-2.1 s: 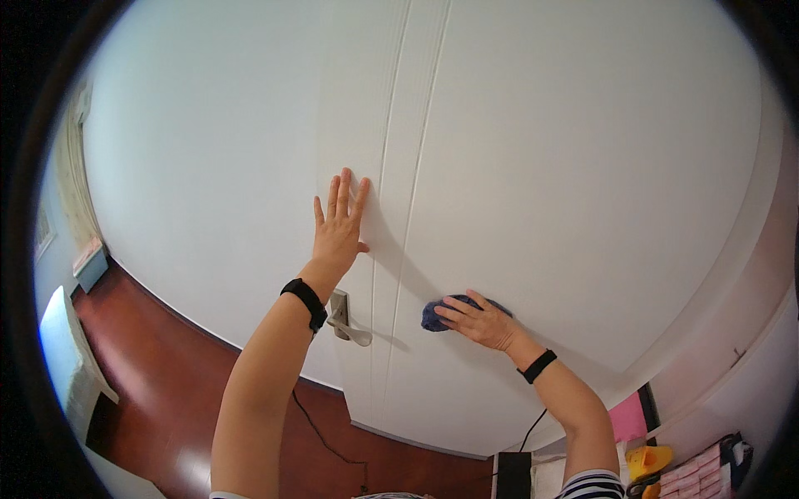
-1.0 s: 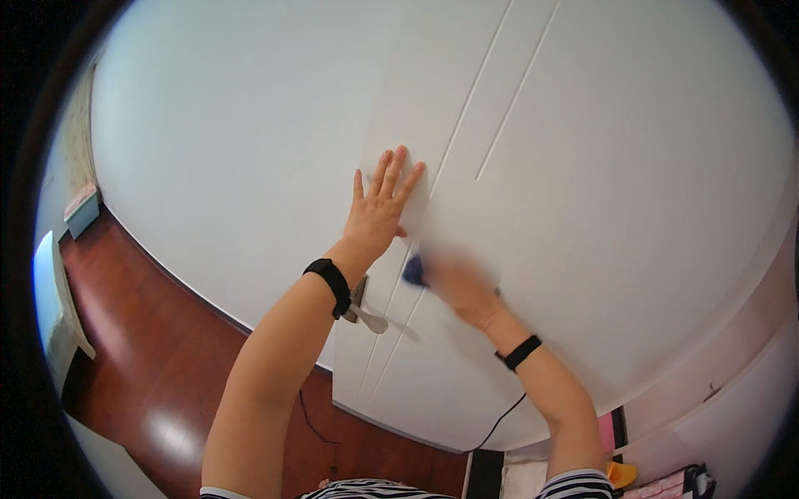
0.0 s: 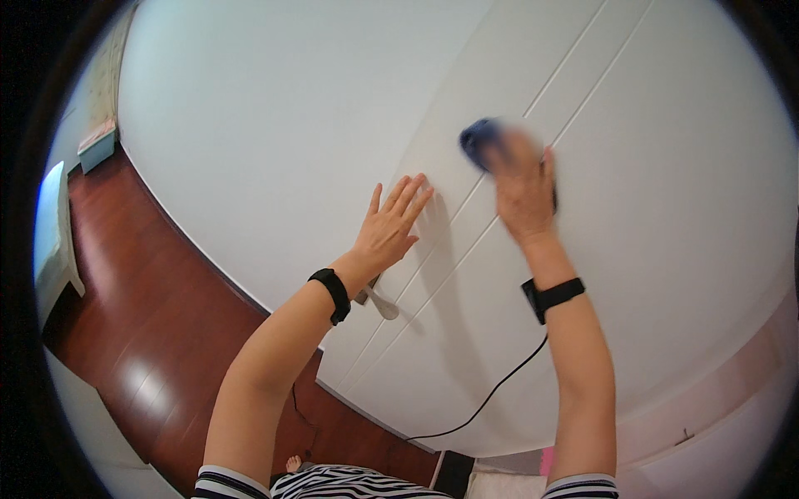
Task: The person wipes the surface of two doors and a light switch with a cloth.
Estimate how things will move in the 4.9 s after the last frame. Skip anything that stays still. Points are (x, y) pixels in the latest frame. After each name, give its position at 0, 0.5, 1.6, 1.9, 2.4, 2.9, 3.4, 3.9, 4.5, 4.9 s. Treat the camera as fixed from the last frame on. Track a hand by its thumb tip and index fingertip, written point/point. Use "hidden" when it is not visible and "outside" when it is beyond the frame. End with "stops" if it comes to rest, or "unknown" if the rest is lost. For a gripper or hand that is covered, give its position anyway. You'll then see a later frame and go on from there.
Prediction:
blue cloth: (487, 146) (416, 251) (371, 236) (369, 249) (369, 263) (393, 288) (363, 288) (408, 331) (403, 273) (410, 299)
left hand: (413, 241)/(432, 190) (351, 270)/(357, 224) unknown
right hand: (502, 173)/(491, 149) (430, 260)/(417, 250) (386, 250)/(372, 236) (370, 262)/(361, 253) (378, 280)/(373, 272) (401, 304)/(398, 297) (382, 304)/(362, 293) (426, 337)/(411, 333) (417, 293)/(409, 283) (411, 322)/(409, 313)

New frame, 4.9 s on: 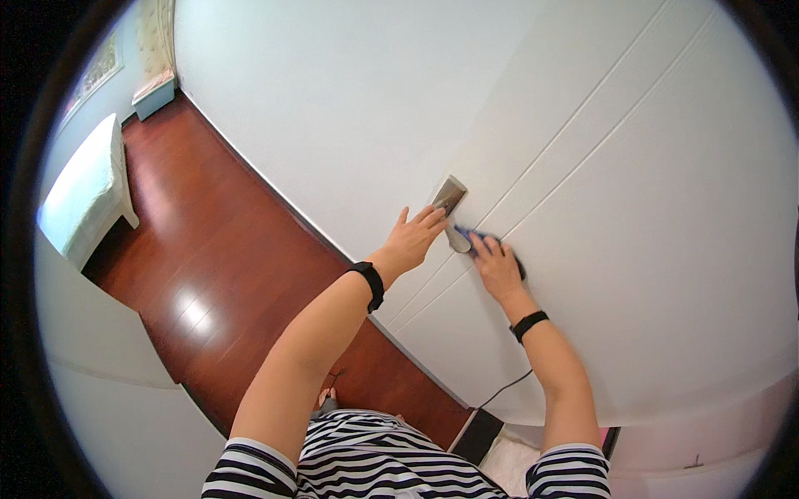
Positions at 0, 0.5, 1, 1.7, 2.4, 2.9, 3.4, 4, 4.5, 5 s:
blue cloth: (481, 238) (623, 134) (485, 248) (626, 211) (518, 306) (575, 313) (699, 266) (592, 356) (741, 339) (582, 396)
left hand: (417, 241)/(445, 222) (434, 245)/(453, 228) (425, 243)/(449, 225) (426, 239)/(444, 219) (484, 278)/(505, 241) (549, 278)/(553, 246) (573, 299)/(582, 251) (569, 291)/(576, 244) (583, 314)/(617, 280) (576, 315)/(614, 282)
right hand: (478, 262)/(477, 253) (628, 164)/(628, 141) (498, 273)/(496, 256) (630, 232)/(633, 227) (524, 327)/(522, 312) (579, 332)/(580, 326) (683, 294)/(690, 284) (597, 368)/(599, 359) (722, 347)/(736, 340) (570, 386)/(582, 395)

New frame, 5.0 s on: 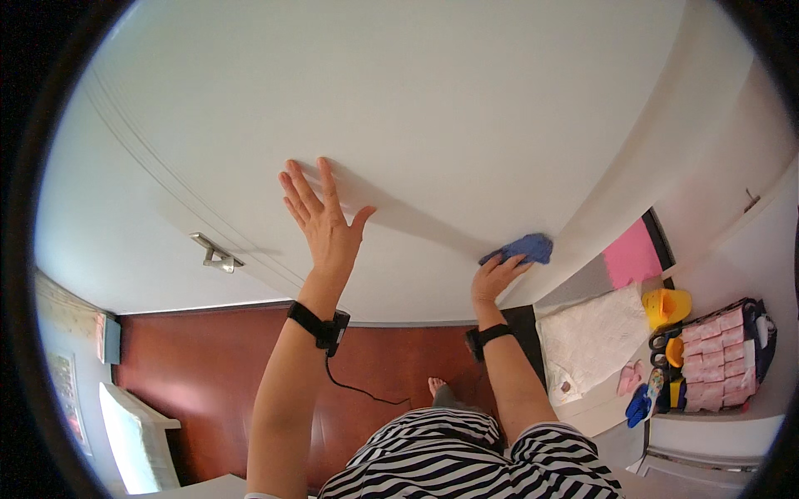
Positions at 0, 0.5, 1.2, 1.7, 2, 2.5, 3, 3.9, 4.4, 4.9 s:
blue cloth: (523, 251) (506, 270) (546, 252) (521, 279) (500, 311) (485, 312) (457, 246) (456, 317) (484, 318) (465, 294)
left hand: (369, 208)/(323, 157) (371, 225)/(344, 190) (405, 268)/(418, 271) (419, 277)/(422, 283) (421, 279)/(433, 287) (423, 293)/(432, 288) (392, 305)/(401, 283) (398, 297)/(411, 282) (386, 297)/(390, 275) (376, 287)/(385, 277)
right hand: (497, 253)/(524, 249) (492, 267)/(514, 270) (512, 252)/(539, 250) (495, 278)/(515, 278) (490, 306)/(500, 309) (476, 308)/(488, 311) (445, 259)/(476, 259) (456, 311)/(458, 314) (478, 310)/(483, 310) (448, 289)/(465, 291)

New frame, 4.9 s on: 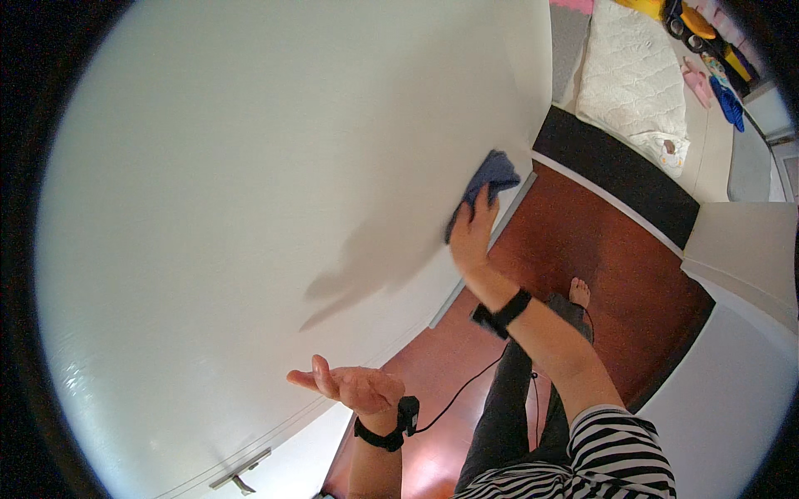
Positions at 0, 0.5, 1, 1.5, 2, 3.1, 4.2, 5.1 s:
blue cloth: (487, 185) (194, 270) (484, 198) (500, 208) (409, 247) (486, 225) (282, 365) (430, 288)
left hand: (370, 379)/(353, 367) (287, 473)/(248, 469) (317, 417)/(313, 414) (347, 392)/(340, 381) (312, 441)/(292, 435) (356, 429)/(347, 430) (326, 474)/(298, 472) (329, 458)/(313, 457)
right hand: (463, 206)/(483, 183) (236, 338)/(192, 321) (458, 223)/(478, 204) (487, 213)/(495, 206) (377, 286)/(404, 252) (472, 231)/(486, 219) (299, 384)/(291, 383) (413, 298)/(430, 280)

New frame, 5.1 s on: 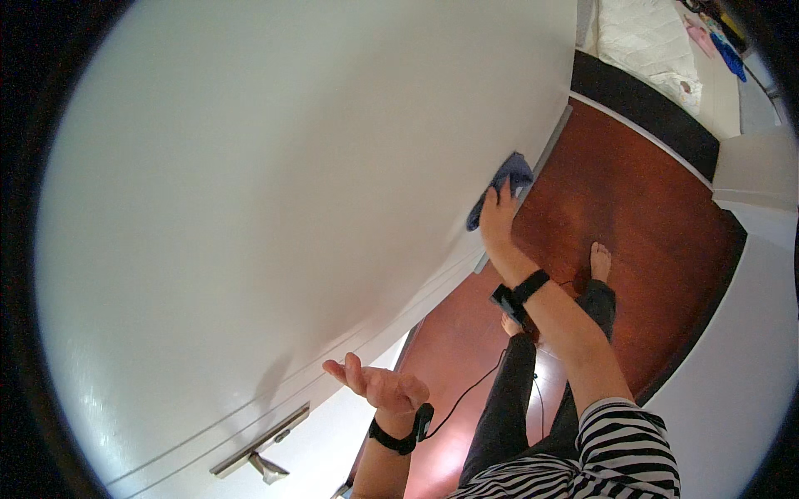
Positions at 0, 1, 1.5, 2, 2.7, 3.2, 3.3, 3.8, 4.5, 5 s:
blue cloth: (504, 181) (473, 177) (505, 198) (443, 231) (470, 217) (499, 229) (495, 227) (399, 289) (499, 244) (401, 324)
left hand: (404, 382)/(385, 372) (401, 428)/(380, 422) (403, 393)/(386, 389) (388, 377)/(374, 378) (367, 389)/(351, 393) (372, 391)/(356, 403) (373, 394)/(358, 404) (372, 407)/(355, 421) (372, 405)/(332, 429) (370, 427)/(326, 424)
right hand: (487, 190)/(502, 175) (444, 207)/(468, 177) (502, 194)/(508, 193) (415, 266)/(434, 234) (443, 245)/(463, 222) (488, 229)/(500, 220) (481, 231)/(497, 219) (385, 333)/(388, 310) (485, 247)/(495, 238) (388, 353)/(395, 331)

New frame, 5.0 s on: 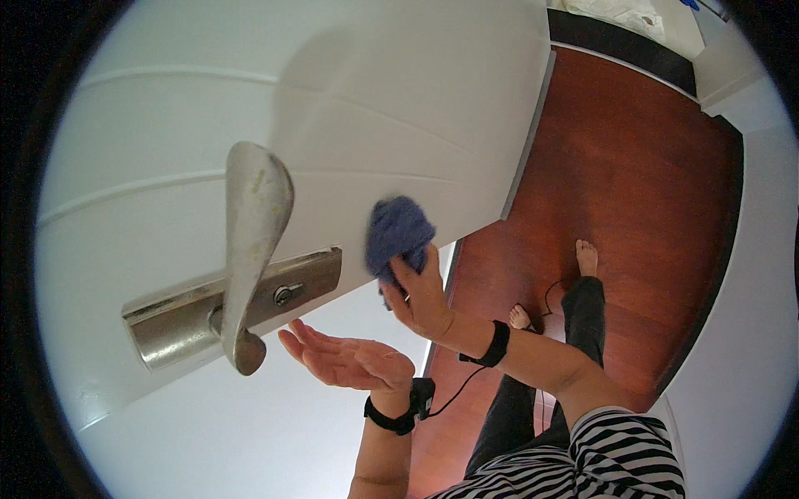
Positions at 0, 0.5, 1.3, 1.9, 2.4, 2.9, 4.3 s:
blue cloth: (398, 236) (473, 212) (441, 229) (356, 278) (283, 243) (303, 176) hidden
left hand: (356, 352)/(288, 348) (369, 346)/(306, 346) (351, 358)/(300, 353) (337, 369)/(291, 374) (265, 347)/(220, 329) (285, 226)/(248, 181) (674, 274)/(711, 267)
right hand: (387, 279)/(391, 246) (469, 218)/(480, 204) (442, 213)/(428, 218) (352, 281)/(335, 266) (332, 254)/(288, 247) (358, 225)/(309, 160) unknown

